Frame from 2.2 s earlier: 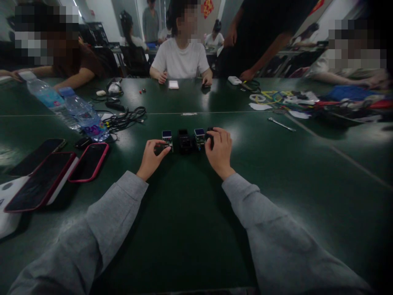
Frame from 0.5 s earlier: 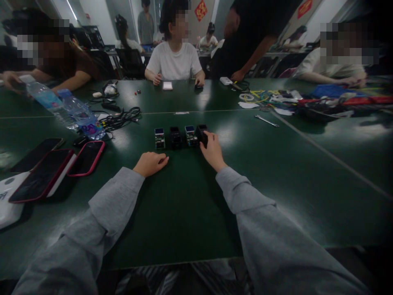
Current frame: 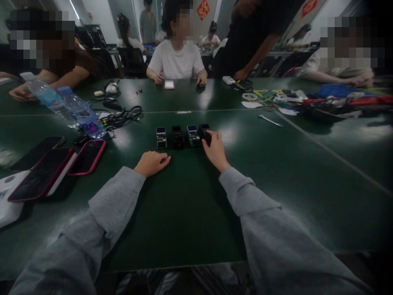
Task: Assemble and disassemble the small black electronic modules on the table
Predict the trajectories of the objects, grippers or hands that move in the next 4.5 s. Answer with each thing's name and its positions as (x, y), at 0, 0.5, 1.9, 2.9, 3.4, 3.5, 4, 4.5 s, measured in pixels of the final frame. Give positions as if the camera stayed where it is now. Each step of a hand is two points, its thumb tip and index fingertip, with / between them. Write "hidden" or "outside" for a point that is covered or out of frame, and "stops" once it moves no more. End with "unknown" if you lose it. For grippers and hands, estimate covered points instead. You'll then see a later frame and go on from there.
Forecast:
black module casing: (205, 134) (212, 132) (207, 134) (267, 173) hidden hidden hidden hidden
right hand: (204, 141)/(207, 131) (216, 134)/(217, 130) (211, 135)/(213, 132) (248, 173)/(254, 161) unknown

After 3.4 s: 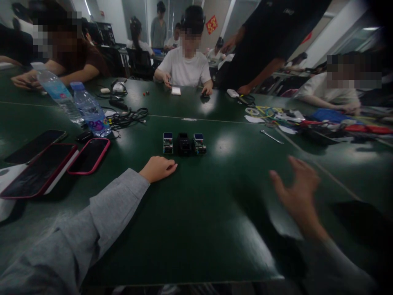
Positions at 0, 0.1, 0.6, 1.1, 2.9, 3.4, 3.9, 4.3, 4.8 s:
black module casing: (184, 143) (184, 143) (184, 143) (184, 143) (184, 143) (184, 143) (184, 143) (184, 143) (193, 150)
black case with green circuit board: hidden hidden hidden hidden hidden hidden (234, 149) (214, 141) (214, 141)
left hand: (177, 166)/(169, 170) (177, 165)/(169, 170) (177, 166)/(169, 170) (177, 166)/(169, 170) (177, 166)/(169, 170) (177, 165)/(169, 170) (177, 165)/(168, 170) (177, 165)/(169, 169) (175, 158)/(170, 161)

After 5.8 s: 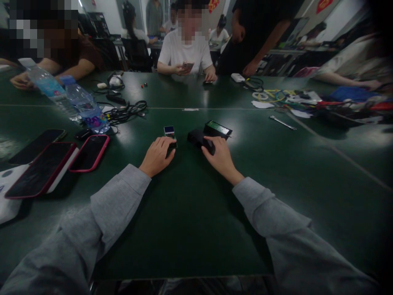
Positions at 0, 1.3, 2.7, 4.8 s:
circuit board with small screen: (170, 136) (178, 142) (192, 149) hidden
left hand: (174, 150)/(175, 142) (179, 160)/(185, 154) (170, 147)/(175, 145) (175, 154)/(180, 153)
right hand: (204, 145)/(205, 137) (299, 173)/(318, 148) (199, 149)/(197, 145) unknown

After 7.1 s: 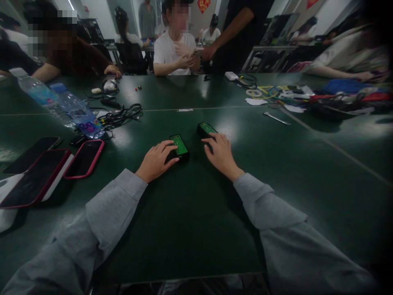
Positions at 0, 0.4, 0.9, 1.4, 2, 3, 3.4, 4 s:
black case with green circuit board: (208, 132) (207, 133) (206, 135) (187, 143) (187, 142) (187, 142) (192, 141) (193, 139)
black case with green circuit board: (179, 147) (179, 147) (177, 147) (175, 143) (174, 142) (172, 141) (167, 140) (166, 140)
left hand: (178, 159)/(177, 147) (177, 158)/(176, 148) (179, 162)/(174, 148) (177, 158)/(175, 145) (174, 155)/(175, 142) (169, 150)/(168, 150) (160, 142)/(155, 145) (165, 148)/(155, 139)
right hand: (207, 146)/(203, 141) (209, 144)/(207, 133) (206, 146)/(206, 134) (192, 160)/(186, 144) (193, 158)/(190, 139) (190, 160)/(191, 152) (198, 148)/(202, 147) (201, 147)/(205, 140)

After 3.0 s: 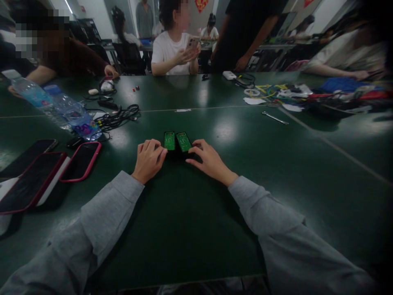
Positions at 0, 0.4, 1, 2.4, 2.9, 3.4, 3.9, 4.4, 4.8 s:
black case with green circuit board: (184, 143) (189, 142) (191, 140) (192, 138) (193, 139) (193, 139) (192, 141) (189, 141) (182, 143)
left hand: (166, 151)/(165, 152) (157, 143)/(152, 146) (163, 149)/(152, 140) (157, 147)/(161, 142) (157, 147)/(161, 142) (160, 149)/(158, 139) (166, 157)/(160, 139) (167, 162)/(164, 141) (168, 164)/(167, 144)
right hand: (188, 161)/(189, 153) (195, 149)/(199, 148) (198, 148)/(202, 141) (205, 144)/(200, 135) (204, 145)/(201, 135) (202, 148)/(203, 132) (198, 150)/(201, 137) (193, 156)/(196, 139) (189, 162)/(188, 144)

